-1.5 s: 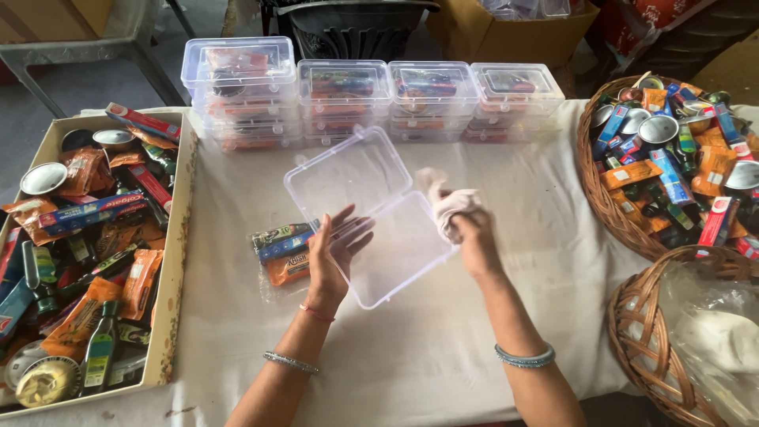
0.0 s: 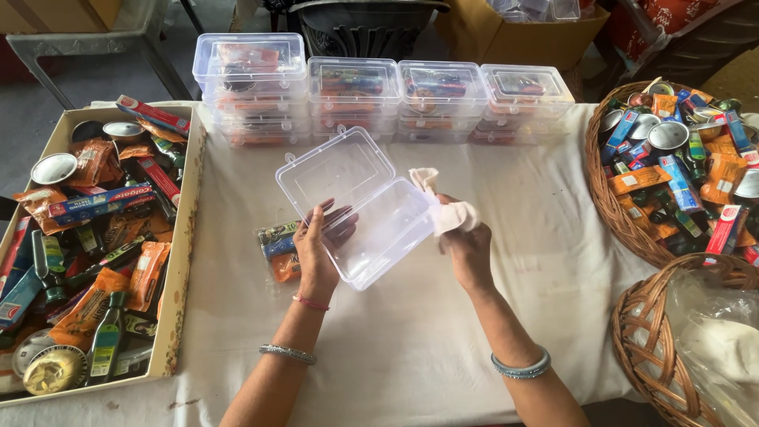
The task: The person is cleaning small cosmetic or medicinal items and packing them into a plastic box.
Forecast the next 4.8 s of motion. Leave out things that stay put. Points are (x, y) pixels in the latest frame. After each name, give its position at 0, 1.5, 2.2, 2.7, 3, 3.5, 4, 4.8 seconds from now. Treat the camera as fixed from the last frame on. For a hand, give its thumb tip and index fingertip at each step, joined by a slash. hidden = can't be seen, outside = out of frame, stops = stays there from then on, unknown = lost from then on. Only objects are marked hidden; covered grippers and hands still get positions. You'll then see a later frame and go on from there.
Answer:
clear plastic hinged box: (370, 216) (379, 200) (408, 219) (410, 215) (419, 215) (414, 216) (434, 234) (424, 240)
white wiping cloth: (448, 211) (386, 264) (425, 224) (472, 207) (447, 220) (433, 224) (476, 175) (435, 189)
left hand: (318, 208)/(332, 201) (375, 248)/(380, 219) (391, 251)/(403, 243) (393, 240)/(405, 228) (391, 233)/(396, 212) (370, 224)/(374, 209) (424, 272)/(411, 218) (425, 278)/(384, 207)
right hand: (451, 215)/(437, 200) (394, 280)/(378, 272) (421, 250)/(423, 214) (458, 205)/(465, 183) (448, 217)/(422, 207) (431, 239)/(432, 222) (489, 201)/(489, 178) (427, 215)/(428, 196)

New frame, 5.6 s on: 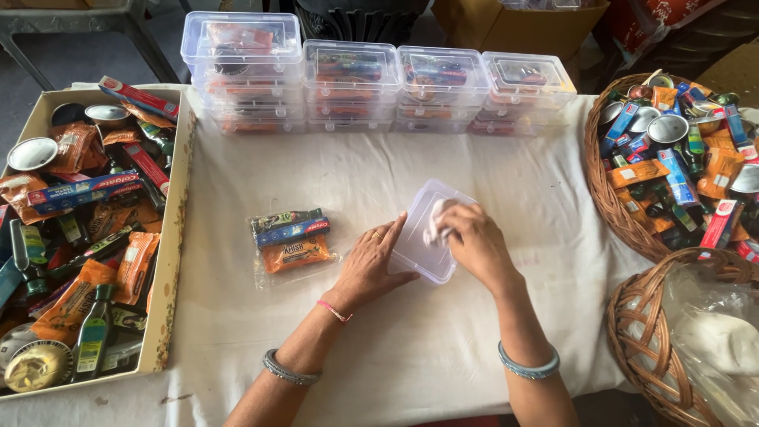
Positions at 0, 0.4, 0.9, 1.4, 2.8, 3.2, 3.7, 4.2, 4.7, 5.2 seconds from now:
clear plastic hinged box: (432, 231) (435, 235) (434, 232) (428, 233) (381, 209) (398, 213) (432, 233) (404, 218) (377, 205) (398, 187)
white wiping cloth: (440, 222) (425, 197) (472, 223) (458, 224) (392, 251) (469, 195) (467, 197) (445, 203) (424, 209) (428, 221)
left hand: (417, 279)/(402, 211) (422, 271)/(394, 215) (420, 268)/(396, 217) (393, 233)/(399, 217) (358, 209)/(346, 194) (374, 226)/(358, 185) (416, 261)/(405, 203) (382, 230)/(360, 190) (352, 214)/(336, 189) (382, 228)/(355, 195)
right hand: (449, 239)/(437, 233) (411, 229)/(408, 209) (481, 221)/(477, 208) (465, 223)/(461, 210) (397, 266)/(383, 264) (469, 213)/(460, 195) (465, 203)/(462, 190) (448, 205)/(441, 194) (420, 216)/(417, 210) (419, 219)/(417, 220)

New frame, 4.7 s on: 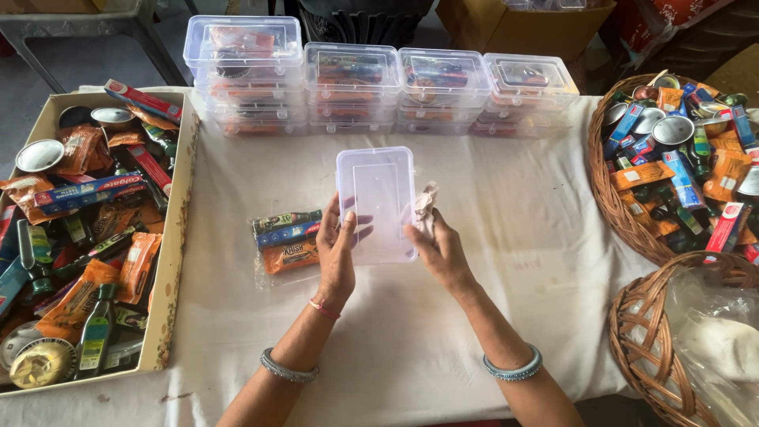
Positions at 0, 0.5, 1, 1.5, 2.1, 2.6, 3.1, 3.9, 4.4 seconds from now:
clear plastic hinged box: (377, 206) (398, 188) (429, 215) (428, 225) (404, 218) (416, 229) stops
white wiping cloth: (425, 210) (429, 222) (386, 247) (479, 187) (465, 190) (485, 195) (542, 204) (546, 215) (546, 215)
left hand: (352, 215)/(337, 190) (382, 229)/(356, 196) (415, 259)/(409, 225) (410, 257)/(392, 204) (351, 214)/(340, 197) (419, 258)/(380, 200) (412, 282)/(406, 224) (411, 250)/(384, 212) (387, 232)/(378, 209)
right hand: (420, 217)/(418, 211) (420, 220)/(418, 221) (387, 258)/(390, 237) (480, 190)/(471, 184) (475, 192)/(460, 187) (477, 195)/(481, 190) (533, 200)/(562, 192) (476, 193)/(450, 205) (458, 197)/(459, 195)

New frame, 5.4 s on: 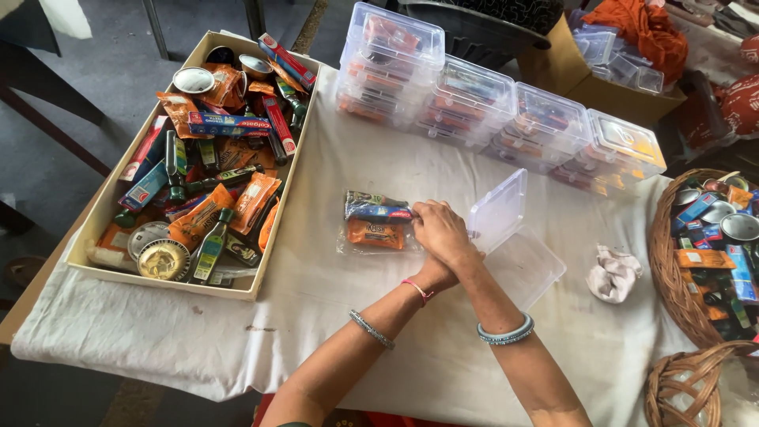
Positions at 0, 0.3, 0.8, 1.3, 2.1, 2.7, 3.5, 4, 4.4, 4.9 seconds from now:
clear plastic hinged box: (512, 251) (513, 255) (496, 254) (483, 243) (480, 234) (489, 235) (480, 231) stops
clear pouch of toothpaste, small bottle and orange packet: (377, 222) (376, 225) (435, 211) (489, 255) (501, 249) (479, 261) (478, 256) (488, 255) stops
left hand: (478, 258)/(471, 242) (480, 262)/(472, 248) (469, 240)/(473, 229) (449, 224)/(454, 218) (445, 212)/(441, 198) (450, 218)/(455, 198) (449, 216)/(440, 190) (462, 226)/(431, 182) (462, 231)/(434, 181) (456, 220)/(431, 186)
right hand: (416, 220)/(417, 216) (418, 212)/(420, 215) (506, 223)/(496, 224) (548, 263)/(537, 265) (538, 252)/(545, 238) (482, 258)/(481, 246) (490, 257)/(495, 239) (515, 243)/(528, 221) (530, 252)/(529, 237) (526, 252)/(522, 244)

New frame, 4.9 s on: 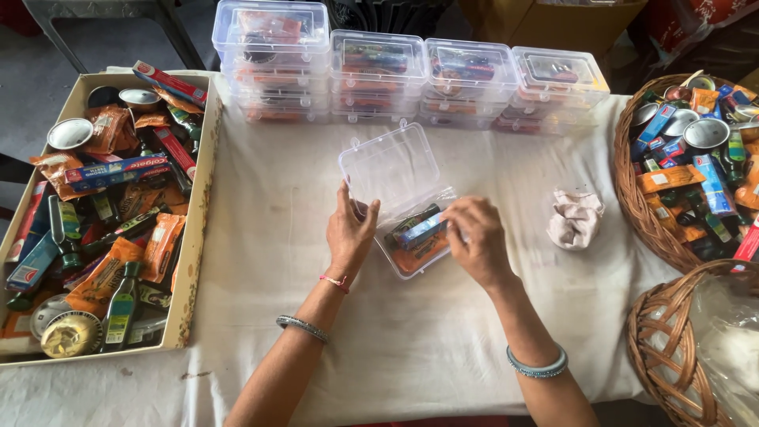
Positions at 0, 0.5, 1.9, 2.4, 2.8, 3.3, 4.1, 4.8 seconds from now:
left hand: (378, 206)/(345, 177) (386, 216)/(346, 175) (388, 226)/(350, 173) (394, 234)/(350, 173) (392, 221)/(358, 175) (391, 221)/(360, 178) (386, 225)/(363, 175) (403, 228)/(401, 212)
right hand: (451, 224)/(443, 217) (430, 240)/(431, 232) (429, 245)/(426, 230) (424, 233)/(424, 223) (457, 213)/(454, 205) (451, 229)/(450, 218) (424, 237)/(423, 220) (473, 212)/(471, 201)

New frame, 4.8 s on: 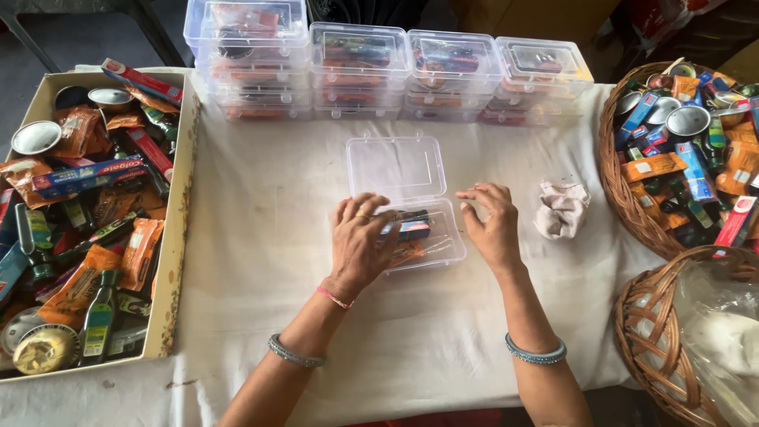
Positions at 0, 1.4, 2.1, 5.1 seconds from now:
clear plastic hinged box: (406, 218) (416, 243) (415, 245) (390, 244)
clear pouch of toothpaste, small bottle and orange packet: (406, 236) (403, 247) (404, 246) (378, 248)
left hand: (394, 223)/(391, 207) (363, 218)/(354, 195) (376, 219)/(362, 216) (336, 324)/(317, 302)
right hand: (464, 205)/(461, 193) (496, 184)/(460, 196) (435, 232)/(446, 216) (420, 233)/(421, 212)

